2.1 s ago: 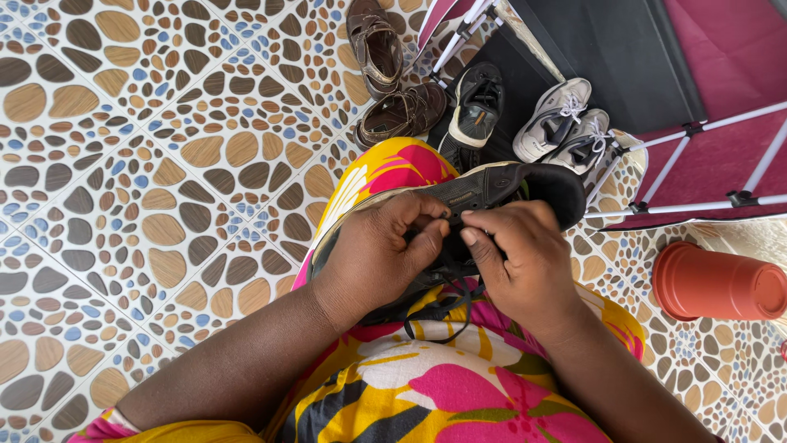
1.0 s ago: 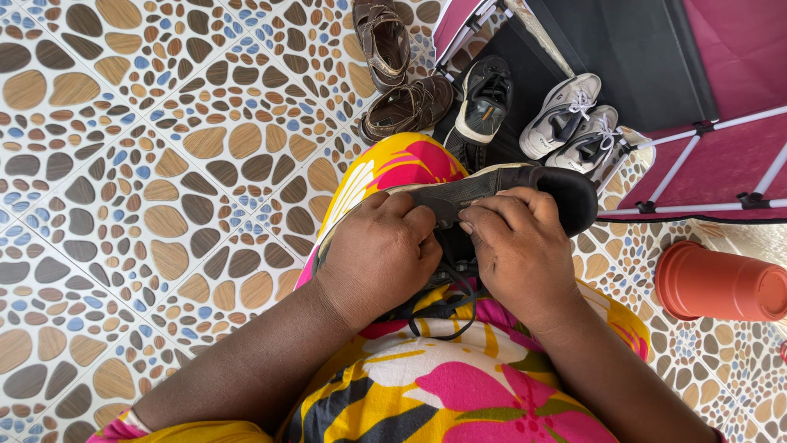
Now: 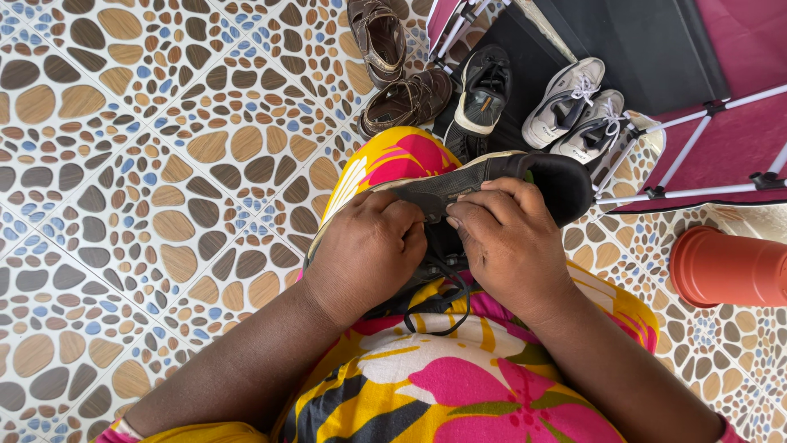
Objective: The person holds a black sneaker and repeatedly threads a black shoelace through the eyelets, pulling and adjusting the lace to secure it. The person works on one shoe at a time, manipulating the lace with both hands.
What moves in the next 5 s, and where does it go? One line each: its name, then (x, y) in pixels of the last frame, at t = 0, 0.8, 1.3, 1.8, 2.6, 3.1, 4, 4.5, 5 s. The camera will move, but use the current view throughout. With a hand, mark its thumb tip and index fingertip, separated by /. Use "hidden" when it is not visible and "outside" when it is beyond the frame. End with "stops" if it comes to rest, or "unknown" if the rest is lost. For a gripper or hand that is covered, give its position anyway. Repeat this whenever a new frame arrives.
black shoelace: (448, 283) (446, 284) (445, 282) (468, 267) (435, 256) (529, 153) (506, 167) (508, 170) (446, 232)
left hand: (418, 230)/(414, 223) (426, 224)/(425, 194) (428, 202)/(421, 179) (430, 206)/(427, 181) (428, 207)/(432, 182) (411, 215)/(430, 183) (418, 211)/(429, 183) (427, 231)/(430, 203) (416, 216)/(427, 197)
right hand: (457, 221)/(453, 209) (449, 225)/(447, 207) (452, 222)/(452, 210) (567, 145)/(568, 139) (443, 221)/(449, 210) (617, 122)/(617, 104) (541, 151)/(543, 151) (545, 155)/(544, 145) (456, 266)/(457, 254)

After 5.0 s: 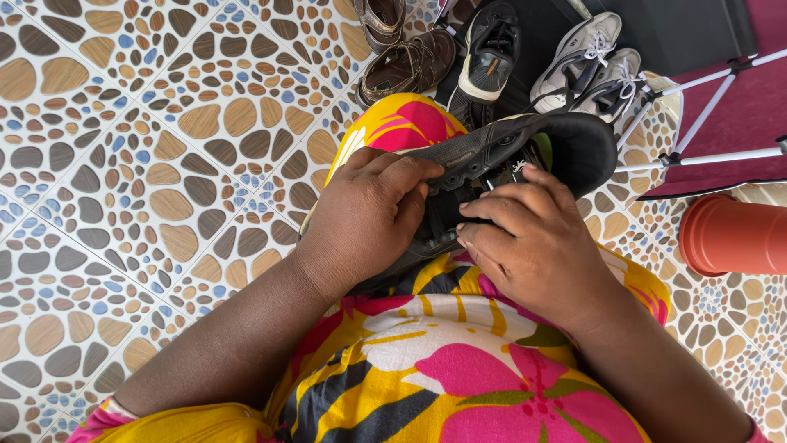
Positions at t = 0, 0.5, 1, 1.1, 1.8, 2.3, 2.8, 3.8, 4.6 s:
black shoelace: (453, 212) (458, 216) (460, 207) (461, 219) (518, 186) (503, 199) (505, 197) (496, 195) (454, 204)
left hand: (419, 194)/(432, 174) (413, 193)/(430, 171) (419, 188)/(426, 167) (421, 187)/(427, 166) (438, 219)/(452, 199) (428, 171)/(448, 150) (427, 174)/(444, 147) (454, 226)/(455, 203) (446, 211)/(453, 162)
right hand: (463, 247)/(464, 235) (483, 243)/(482, 230) (495, 262)/(487, 243) (480, 272)/(465, 246) (567, 204)/(581, 149) (432, 308)/(407, 286) (420, 310)/(423, 290) (510, 239)/(507, 235) (450, 217)/(466, 211)

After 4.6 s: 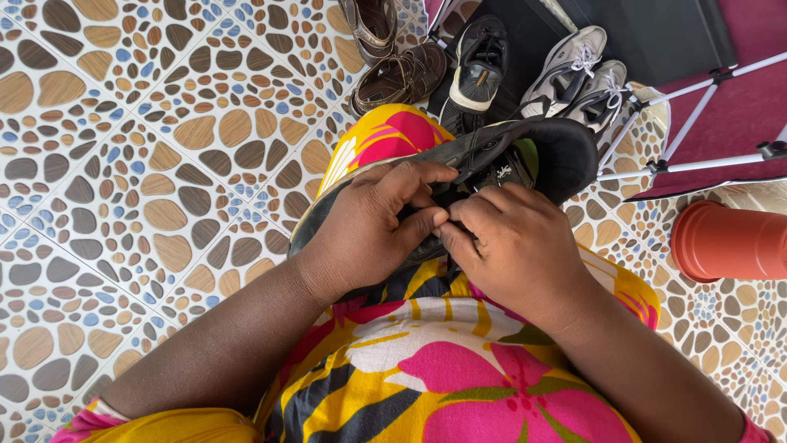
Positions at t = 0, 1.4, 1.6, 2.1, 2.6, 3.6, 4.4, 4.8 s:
black sneaker with green insole: (455, 191) (456, 203) (456, 204) (453, 206) (452, 207) (451, 218) stops
black shoelace: (448, 214) (456, 218) (456, 216) (455, 217) (452, 216) (462, 240) (469, 253) (467, 248)
left hand: (440, 220)/(447, 173) (446, 220)/(432, 207) (444, 222)/(431, 211) (444, 223)/(430, 214) (440, 223)/(431, 214) (441, 220)/(436, 204) stops
right hand: (444, 227)/(459, 220) (466, 224)/(479, 222) (466, 217)/(479, 216) (461, 216)/(472, 213) (463, 207)/(461, 189) (465, 189)/(469, 175) (463, 196)/(479, 194) (466, 177)/(478, 170)

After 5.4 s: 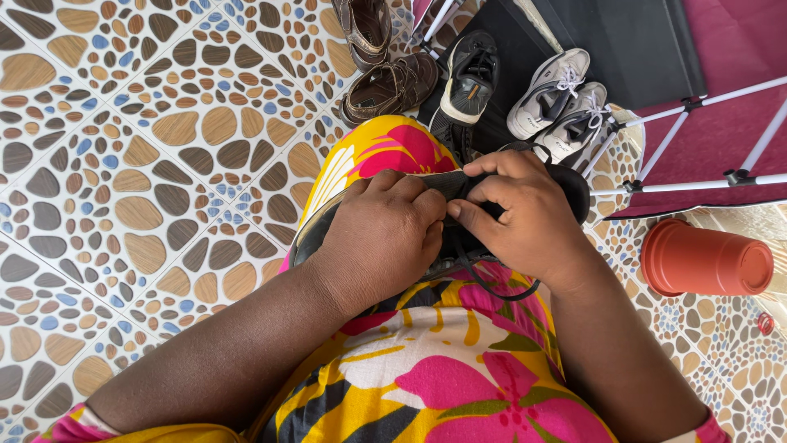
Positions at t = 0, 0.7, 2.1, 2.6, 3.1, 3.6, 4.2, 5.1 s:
black sneaker with green insole: (449, 226) (450, 229) (451, 226) (453, 225) (459, 218) (451, 223) (452, 223) (442, 207)
black shoelace: (465, 256) (463, 220) (460, 191) (471, 193) (500, 163) (464, 204) (451, 221) (467, 250)
left hand: (436, 229)/(432, 215) (435, 228)/(429, 215) (435, 226)/(430, 209) (436, 224)/(431, 207) (437, 224)/(435, 197) (432, 222)/(445, 194) (439, 225)/(437, 208) (460, 264)/(465, 240)
right hand: (458, 209)/(472, 203) (473, 190)/(482, 186) (457, 205)/(467, 196) (486, 161)/(495, 151) (539, 131)/(548, 123) (482, 179)/(473, 164) (473, 192)/(450, 177) (487, 195)/(491, 190)

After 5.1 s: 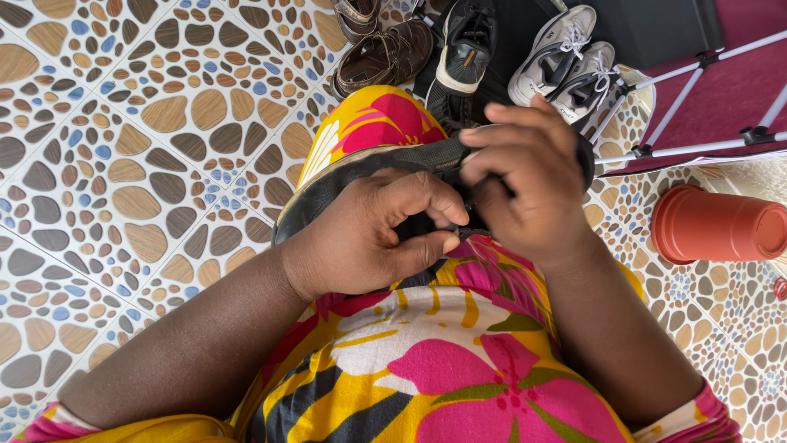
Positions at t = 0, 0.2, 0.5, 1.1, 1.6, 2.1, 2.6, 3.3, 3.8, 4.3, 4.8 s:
black shoelace: (460, 229) (523, 172) (573, 163) (493, 78) (472, 117) (444, 142) (470, 147) (456, 151) (464, 150) (472, 147) (458, 204)
left hand: (452, 244)/(456, 219) (444, 234)/(451, 209) (438, 232)/(441, 208) (387, 132)/(373, 94) (457, 207)/(449, 187) (444, 185)/(438, 186) (443, 247)/(442, 207) (438, 244)/(442, 228) (442, 239)/(449, 211) (439, 251)/(445, 199) (434, 251)/(460, 136)
right hand: (480, 169)/(483, 163) (586, 110)/(605, 99) (703, 74)/(709, 71) (642, 101)/(623, 145) (481, 159)/(445, 151) (451, 208)/(447, 189) (470, 208)/(476, 205) (468, 218)/(461, 210) (462, 219)/(454, 217) (467, 257)/(460, 225) (467, 266)/(473, 256)

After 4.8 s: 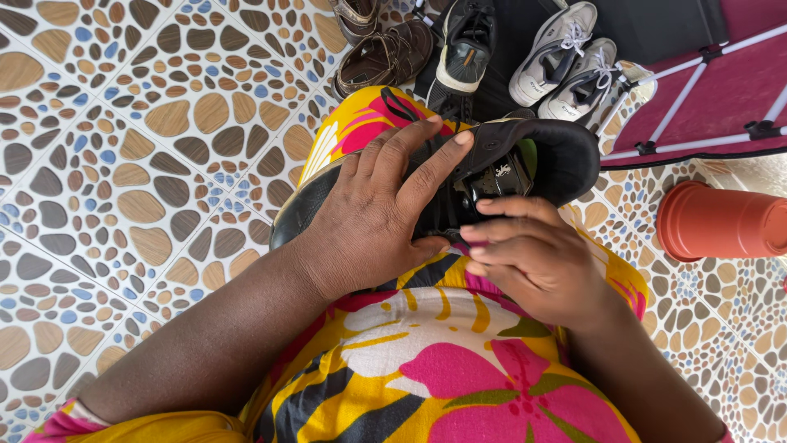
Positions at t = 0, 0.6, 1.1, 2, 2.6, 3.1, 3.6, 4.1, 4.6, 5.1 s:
black sneaker with green insole: (445, 187) (451, 186) (449, 187) (449, 187) (443, 182) (456, 197) (439, 199) (462, 175) (476, 184) (462, 188)
black shoelace: (465, 203) (570, 293) (484, 256) (503, 273) (479, 244) (498, 257) (441, 231) (490, 168) (510, 195) (466, 183)
left hand: (441, 250)/(466, 135) (442, 255)/(469, 129) (441, 252)/(469, 129) (439, 252)/(465, 126) (417, 169)/(428, 124) (427, 193)/(424, 185) (452, 114)/(436, 117) (521, 107)/(515, 116) (506, 202)/(522, 200) (494, 157)/(486, 140)
right hand: (474, 265)/(480, 256) (613, 243)/(616, 214) (565, 199)/(582, 165) (557, 338)/(584, 339) (524, 232)/(526, 238) (508, 160)/(491, 140) (500, 179)/(495, 161) (493, 208)/(497, 191) (519, 175)/(488, 170) (457, 229)/(456, 224)

